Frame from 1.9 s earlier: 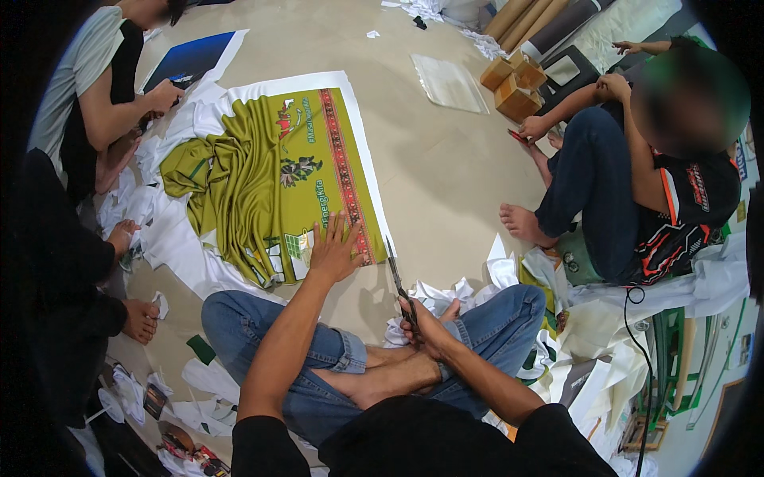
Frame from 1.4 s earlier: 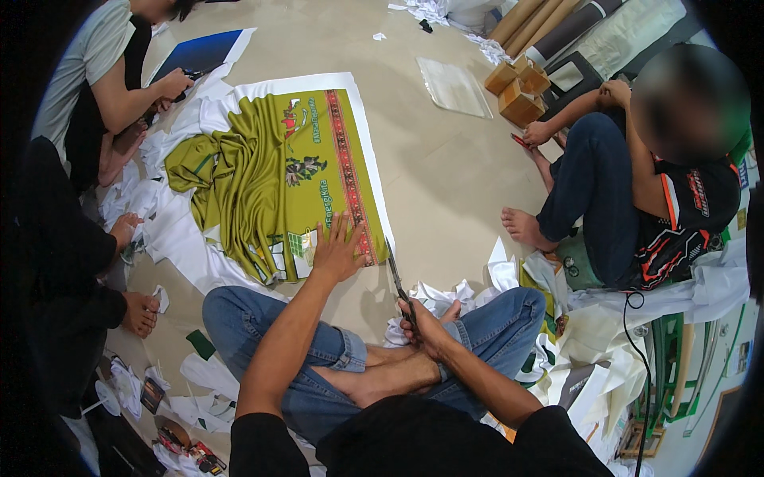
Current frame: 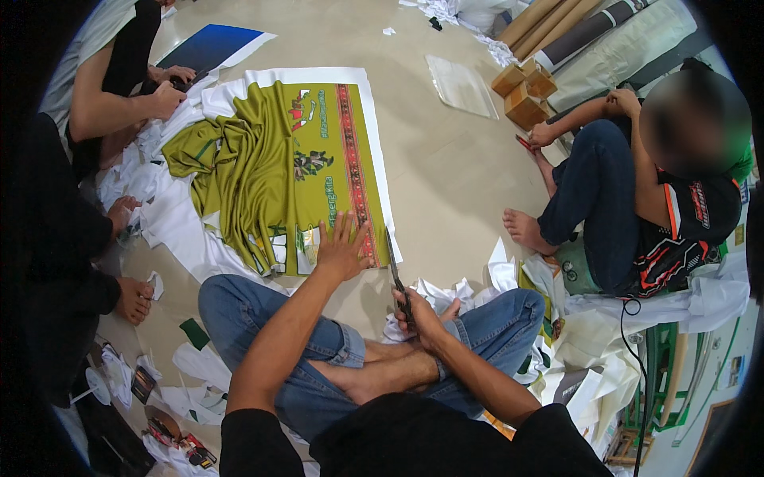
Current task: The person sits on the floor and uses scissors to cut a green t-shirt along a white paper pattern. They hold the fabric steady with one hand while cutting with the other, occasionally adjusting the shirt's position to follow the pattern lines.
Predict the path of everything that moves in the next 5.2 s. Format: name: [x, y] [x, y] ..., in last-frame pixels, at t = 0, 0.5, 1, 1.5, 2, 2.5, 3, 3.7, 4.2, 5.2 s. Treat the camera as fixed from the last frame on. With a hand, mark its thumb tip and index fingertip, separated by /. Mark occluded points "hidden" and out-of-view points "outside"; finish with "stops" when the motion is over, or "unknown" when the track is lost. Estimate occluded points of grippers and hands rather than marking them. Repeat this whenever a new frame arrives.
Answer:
black tailor's scissors: [399, 285] [398, 278] [396, 270] [395, 265] [395, 258] [394, 255] [392, 248] [390, 234] [390, 219] [392, 199]
right hand: [397, 288]/[392, 293] [396, 285]/[392, 290] [395, 278]/[392, 278] [392, 275]/[389, 278] [392, 267]/[389, 270] [392, 259]/[390, 268] [390, 252]/[388, 260] [387, 234]/[389, 250] [388, 224]/[390, 239] [389, 199]/[388, 217]

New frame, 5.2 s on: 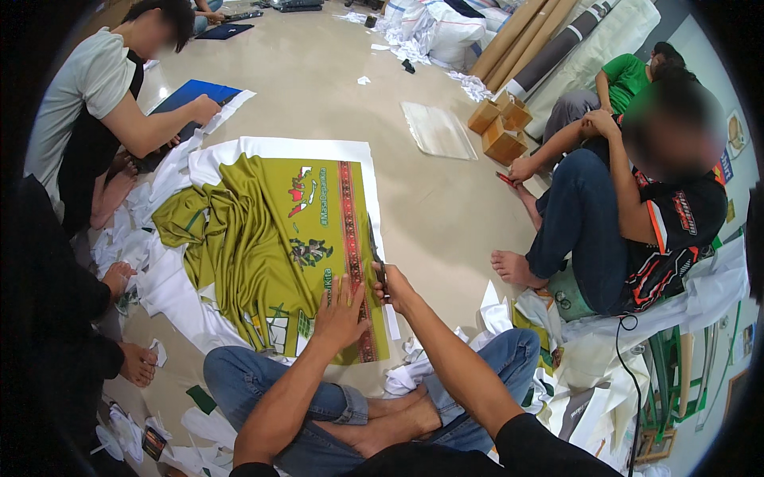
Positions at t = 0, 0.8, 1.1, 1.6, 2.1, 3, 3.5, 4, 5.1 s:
black tailor's scissors: [377, 260] [374, 241] [371, 232] [370, 217] [370, 207] [367, 198] [364, 187] [365, 170] [404, 321]
green printed t-shirt panel: [294, 250] hidden hidden hidden [292, 253] [289, 252] [288, 251] [287, 251] [289, 268]
narrow white offcut strip: [386, 292] [386, 292] [386, 292] [386, 292] [386, 292] [386, 292] [386, 292] [386, 292] [407, 316]
right hand: [375, 261]/[376, 277] [372, 244]/[374, 260] [369, 236]/[368, 248] [367, 224]/[368, 234] [367, 208]/[368, 222] [362, 194]/[365, 207] [361, 187]/[364, 198] [361, 171]/[367, 182] [400, 330]/[398, 335]

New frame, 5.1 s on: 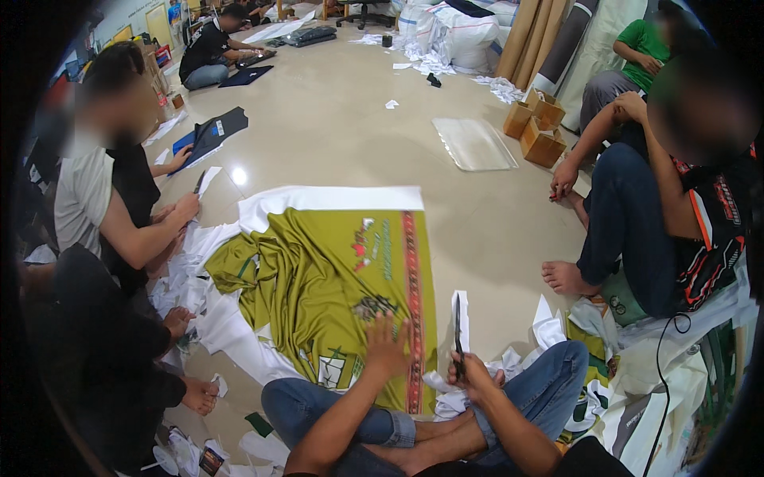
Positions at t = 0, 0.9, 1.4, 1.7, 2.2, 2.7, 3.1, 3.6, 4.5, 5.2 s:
black tailor's scissors: [458, 343] [524, 312] [508, 308] [487, 321] [424, 393] [435, 372] [436, 374] [436, 374] [427, 358] [420, 344]
green printed t-shirt panel: [344, 301] [450, 330] [371, 244] [345, 225] [315, 253] [315, 275] [313, 280] hidden hidden [321, 284]
narrow white offcut strip: [460, 340] [431, 370] [419, 383] stops
left hand: [417, 353]/[405, 319] [458, 371]/[471, 343] [375, 234]/[345, 206] [394, 291]/[369, 249] [333, 329]/[312, 283] [389, 349]/[355, 308] [402, 337]/[367, 292] unknown
right hand: [455, 352]/[453, 358] [530, 323]/[522, 322] [517, 324]/[504, 322] [497, 333]/[491, 338] [437, 397]/[432, 408] [440, 381]/[437, 385] [442, 381]/[439, 388] [439, 385]/[439, 385] [429, 371]/[431, 367] [422, 358]/[425, 355]

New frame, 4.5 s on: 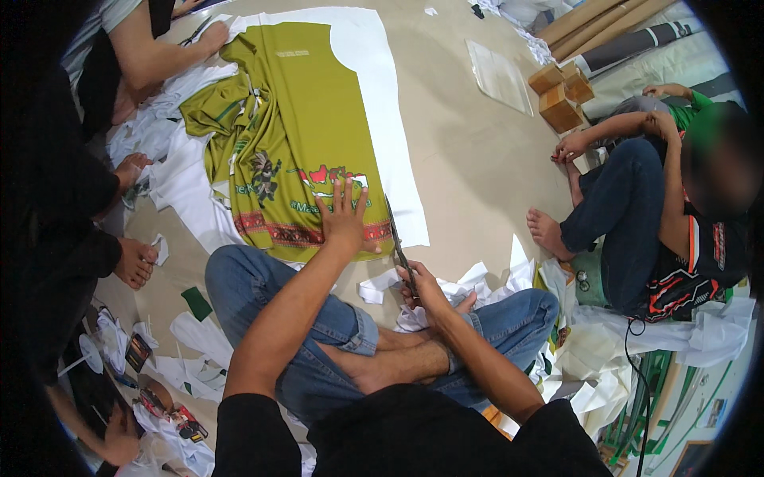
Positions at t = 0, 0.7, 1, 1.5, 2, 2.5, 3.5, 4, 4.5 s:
black tailor's scissors: [400, 254] [396, 236] [395, 236] [394, 218] [393, 206] [392, 200] [392, 172] [394, 155] [413, 166]
green printed t-shirt panel: hidden [305, 143] [305, 146] [306, 150] [308, 154] [309, 158] [308, 164] [310, 160] [313, 166]
right hand: [400, 268]/[400, 266] [397, 251]/[396, 251] [395, 246]/[394, 251] [393, 230]/[391, 235] [392, 219]/[388, 224] [391, 206]/[390, 220] [390, 179]/[389, 194] [393, 158]/[391, 172] [412, 177]/[413, 182]

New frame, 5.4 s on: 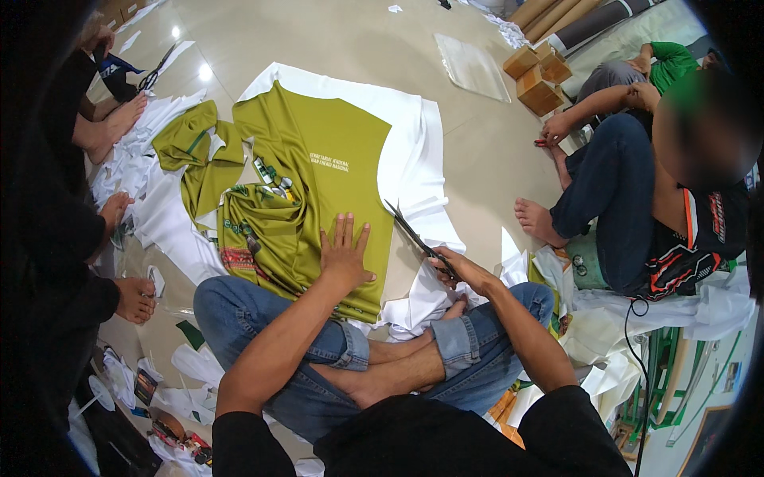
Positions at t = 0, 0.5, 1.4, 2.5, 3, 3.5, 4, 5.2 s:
black tailor's scissors: [421, 244] [418, 245] [410, 253] [383, 223] [377, 206] [373, 190] [376, 173] [398, 135]
right hand: [431, 258]/[428, 259] [426, 260]/[423, 256] [410, 265]/[410, 263] [382, 229]/[384, 250] [375, 214]/[369, 227] [371, 195]/[367, 212] [375, 179]/[366, 188] [396, 135]/[395, 147]

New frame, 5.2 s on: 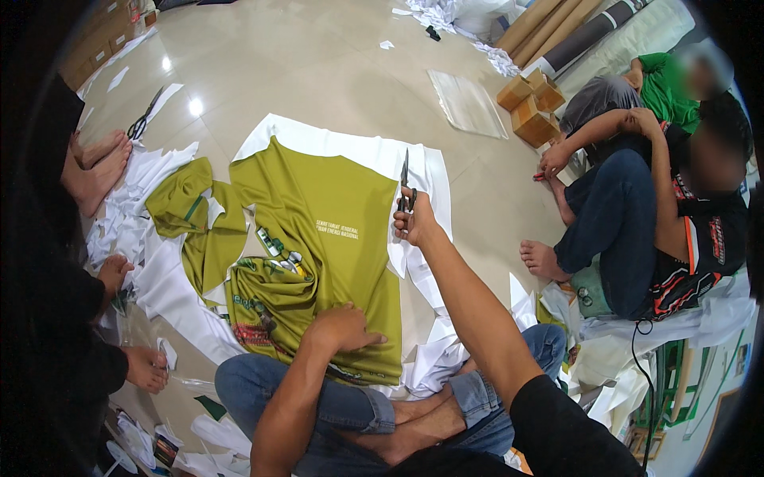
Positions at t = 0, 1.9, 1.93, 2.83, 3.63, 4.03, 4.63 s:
black tailor's scissors: [403, 191] [475, 321] [476, 321] [425, 326] [407, 343] [400, 344] [407, 347]
green printed t-shirt panel: [312, 258] [362, 305] [367, 301] [315, 200] [310, 231] [316, 230] [317, 229]
wide white offcut: [434, 223] [485, 327] [486, 326] [475, 320] stops
left hand: [384, 342]/[353, 332] [419, 369]/[416, 332] [416, 357]/[403, 322] [355, 250]/[326, 214] [379, 298]/[368, 258] stops
right hand: [402, 192]/[402, 204] [478, 312]/[470, 314] [479, 312]/[471, 314] [434, 330]/[419, 334] [413, 353]/[399, 358] [405, 350]/[394, 349] [413, 353]/[396, 357]

